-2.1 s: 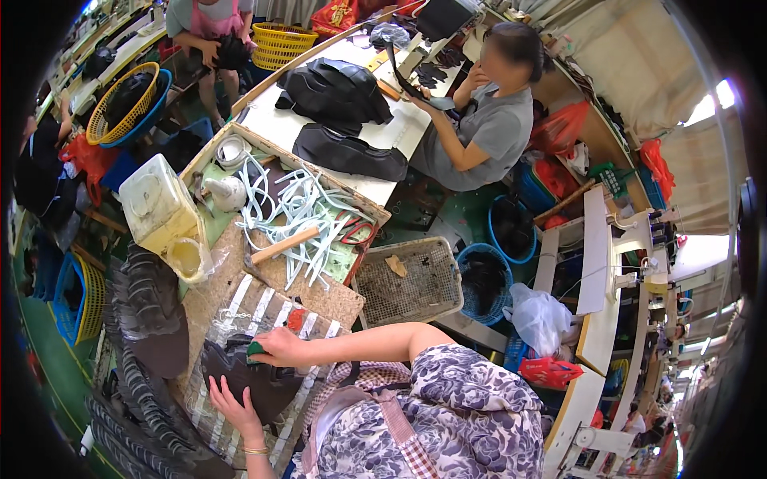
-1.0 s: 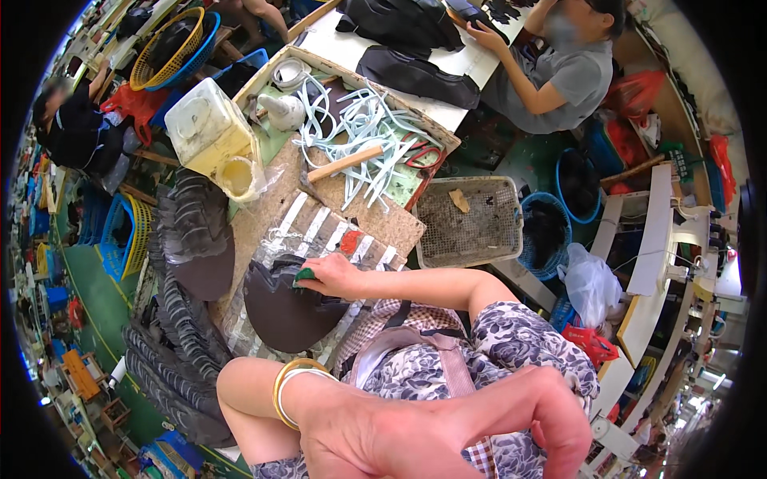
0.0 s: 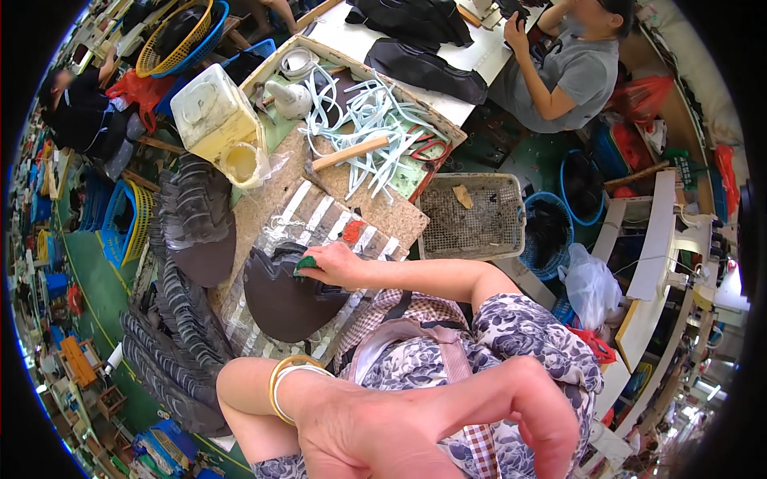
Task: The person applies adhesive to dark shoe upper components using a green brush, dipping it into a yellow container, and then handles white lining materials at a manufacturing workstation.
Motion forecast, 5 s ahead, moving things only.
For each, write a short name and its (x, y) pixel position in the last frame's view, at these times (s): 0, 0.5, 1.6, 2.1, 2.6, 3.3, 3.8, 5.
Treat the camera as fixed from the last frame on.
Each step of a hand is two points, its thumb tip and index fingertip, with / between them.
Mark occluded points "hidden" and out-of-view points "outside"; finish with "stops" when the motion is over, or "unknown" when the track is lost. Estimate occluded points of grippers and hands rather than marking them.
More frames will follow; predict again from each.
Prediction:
green glue brush: (306, 263) (308, 261) (284, 192) (254, 153) (291, 240) (357, 297) (290, 262) (317, 245)
dark shoe upper piece: (291, 296) (291, 296) (291, 296) (291, 296) (291, 296) (291, 296) (291, 296) (220, 258)
left hand: outside outside (299, 306)/(263, 290) (304, 302)/(265, 289) (302, 303)/(262, 288) (290, 299)/(262, 283) (293, 299)/(253, 285) (206, 268)/(188, 271)
right hand: (303, 276)/(309, 265) (303, 275)/(311, 265) (281, 200)/(278, 195) (248, 156)/(257, 157) (291, 246)/(297, 242) (345, 305)/(345, 294) (278, 254)/(284, 252) (309, 242)/(314, 241)

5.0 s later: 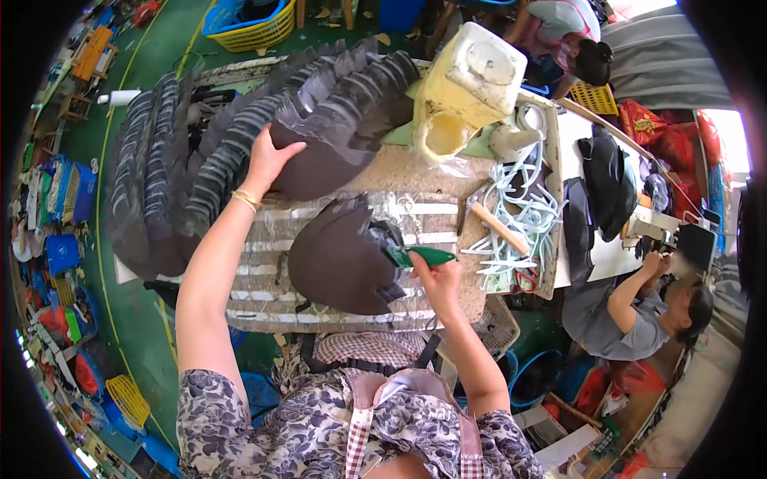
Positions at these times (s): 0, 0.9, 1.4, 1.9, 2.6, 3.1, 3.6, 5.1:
green glue brush: (419, 256) (452, 157) (407, 239) (429, 282) (389, 203) (413, 238) (410, 308) (441, 171)
dark shoe upper piece: (321, 153) (318, 134) (318, 134) (318, 134) (318, 134) (318, 134) (318, 134) hidden
dark shoe upper piece: (339, 257) (339, 257) (339, 257) (339, 257) (339, 257) (339, 257) (346, 287) (310, 138)
left hand: (303, 146)/(284, 126) (349, 239)/(334, 192) (341, 265)/(337, 227) (340, 258)/(335, 220) (338, 258)/(331, 212) (336, 259)/(324, 230) (324, 263)/(316, 265) (336, 262)/(319, 213)
right hand: (419, 248)/(418, 249) (460, 153)/(455, 156) (404, 241)/(406, 239) (420, 281)/(425, 274) (384, 208)/(385, 208) (412, 235)/(410, 242) (409, 307)/(405, 298) (448, 163)/(443, 168)

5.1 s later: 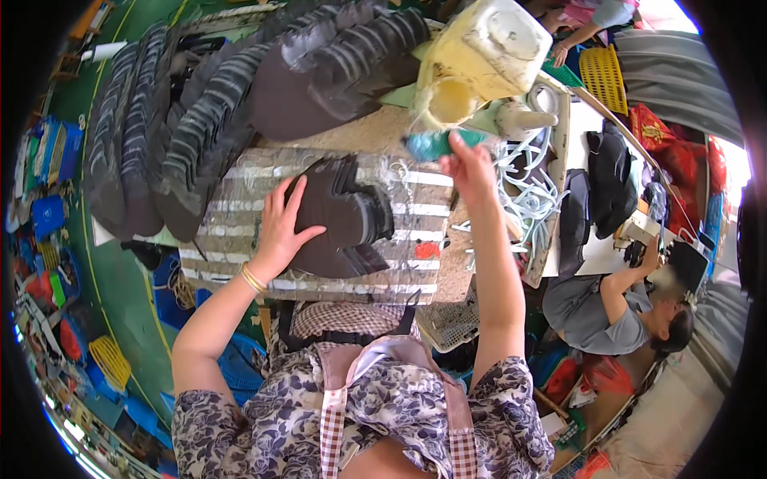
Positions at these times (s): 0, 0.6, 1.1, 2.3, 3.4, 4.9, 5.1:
green glue brush: (441, 143) (385, 255) (369, 227) (379, 231) (450, 124) (364, 234) (363, 158)
dark shoe upper piece: (326, 220) (326, 220) (326, 220) (326, 251) (288, 99) stops
left hand: (319, 229)/(304, 176) (317, 224)/(307, 176) (313, 216)/(305, 172) (298, 231)/(300, 227) (314, 227)/(299, 179) (310, 218)/(306, 179) (313, 215)/(309, 173)
right hand: (450, 136)/(443, 140) (386, 243)/(388, 245) (362, 231)/(371, 225) (378, 231)/(378, 226) (457, 117)/(450, 125) (358, 248)/(363, 241) (359, 169)/(360, 165)

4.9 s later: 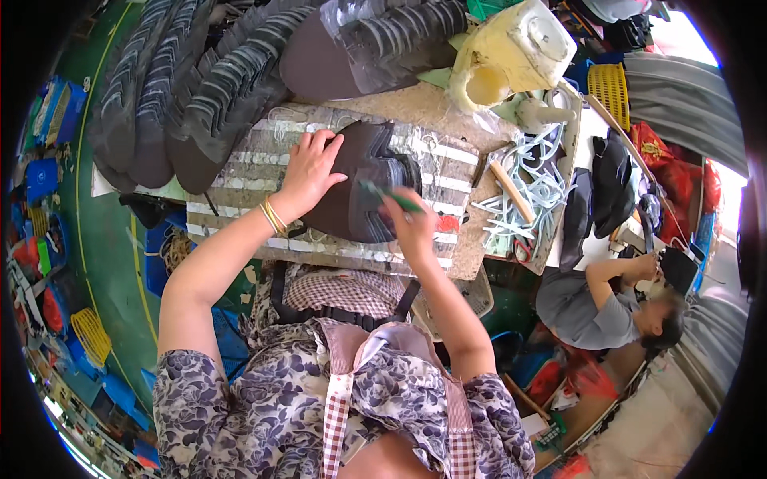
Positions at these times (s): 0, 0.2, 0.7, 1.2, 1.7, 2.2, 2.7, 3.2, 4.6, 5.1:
green glue brush: (393, 199) (401, 125) (414, 193) (418, 186) (494, 101) (409, 178) (429, 215) (386, 182) (421, 185) (494, 101)
dark shoe upper piece: (349, 186) (349, 186) (353, 211) (351, 148) (331, 58) (331, 58) (331, 58) (331, 58) (331, 58) hidden
dark shoe upper piece: hidden hidden (354, 182) (354, 182) (354, 182) (354, 182) (354, 182) (354, 182) (358, 173) (312, 59)
left hand: (337, 179)/(340, 139) (340, 177)/(345, 133) (323, 196)/(323, 191) (318, 144)/(315, 119) (311, 57)/(302, 20) (343, 192)/(341, 139) (341, 187)/(342, 137) (339, 175)/(344, 137) (328, 162)/(324, 141) (308, 81)/(303, 45)
right hand: (386, 212)/(391, 205) (396, 134)/(397, 132) (411, 191)/(406, 195) (408, 185)/(409, 188) (496, 99)/(497, 98) (410, 169)/(413, 172) (418, 204)/(421, 203) (384, 186)/(386, 182) (416, 182)/(414, 183) (489, 102)/(493, 104)

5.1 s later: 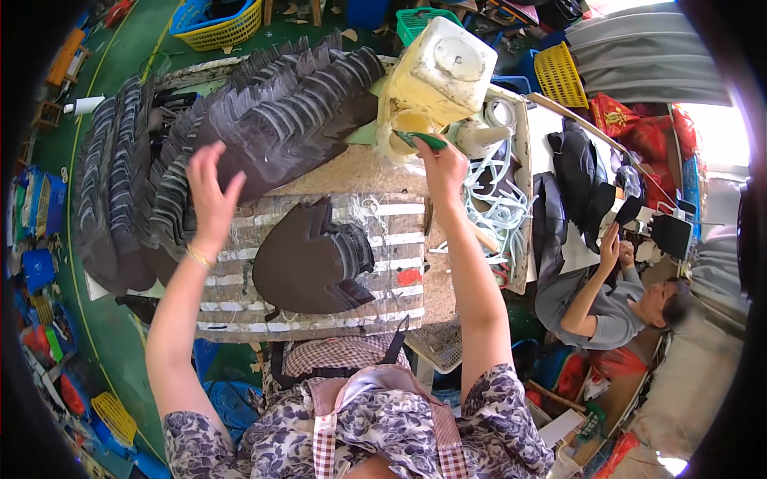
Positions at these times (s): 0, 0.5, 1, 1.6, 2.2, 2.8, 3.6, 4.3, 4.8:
green glue brush: (422, 140) (370, 234) (381, 280) (354, 318) (350, 238) (349, 261) (430, 167) (364, 234) (384, 277)
dark shoe upper piece: (302, 260) (302, 260) (302, 260) (302, 260) (302, 260) (314, 286) (224, 161) stops
left hand: (240, 179)/(223, 149) (304, 265)/(287, 221) (303, 263)/(288, 219) (298, 253)/(291, 218) (300, 255)/(289, 213) (292, 275)/(290, 273) (200, 153)/(177, 125) (307, 267)/(285, 223) (309, 264)/(287, 222)
right hand: (416, 144)/(422, 143) (363, 225)/(368, 225) (373, 271)/(378, 268) (341, 310)/(347, 304) (349, 232)/(350, 231) (345, 263)/(349, 260) (426, 168)/(427, 170) (360, 226)/(367, 226) (370, 272)/(378, 267)

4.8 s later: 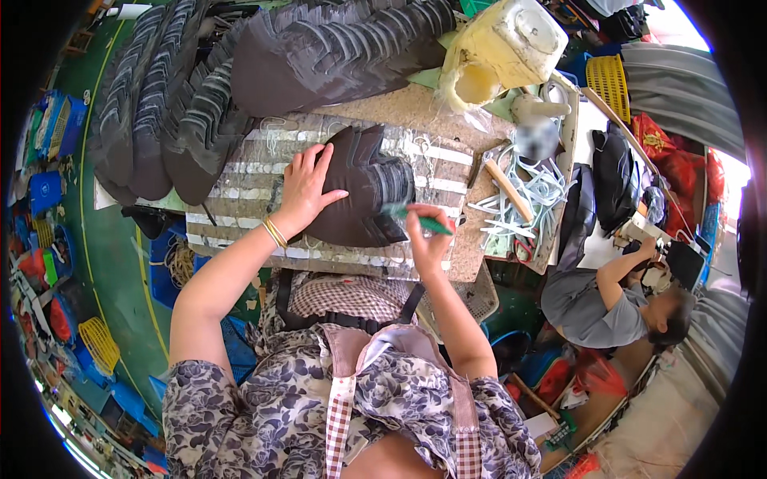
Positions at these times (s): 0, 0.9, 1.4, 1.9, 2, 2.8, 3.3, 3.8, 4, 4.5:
green glue brush: (419, 220) (365, 178) (445, 175) (415, 192) (432, 186) (456, 142) (415, 228) (410, 197) (385, 259) (405, 169)
dark shoe upper piece: (348, 189) (348, 189) (344, 187) (340, 197) (329, 159) (275, 77) stops
left hand: (342, 194)/(330, 145) (333, 180)/(335, 145) (326, 193)/(323, 184) (316, 191)/(313, 182) (301, 153)/(291, 131) (354, 195)/(347, 148) (354, 193)/(344, 146) (346, 182)/(345, 145) (346, 181)/(348, 146) (344, 182)/(347, 138)
right hand: (406, 212)/(416, 209) (367, 181)/(367, 175) (432, 172)/(429, 175) (414, 187)/(415, 194) (429, 182)/(428, 183) (458, 134)/(453, 139) (412, 219)/(418, 217) (397, 199)/(406, 193) (374, 250)/(383, 242) (398, 164)/(400, 159)

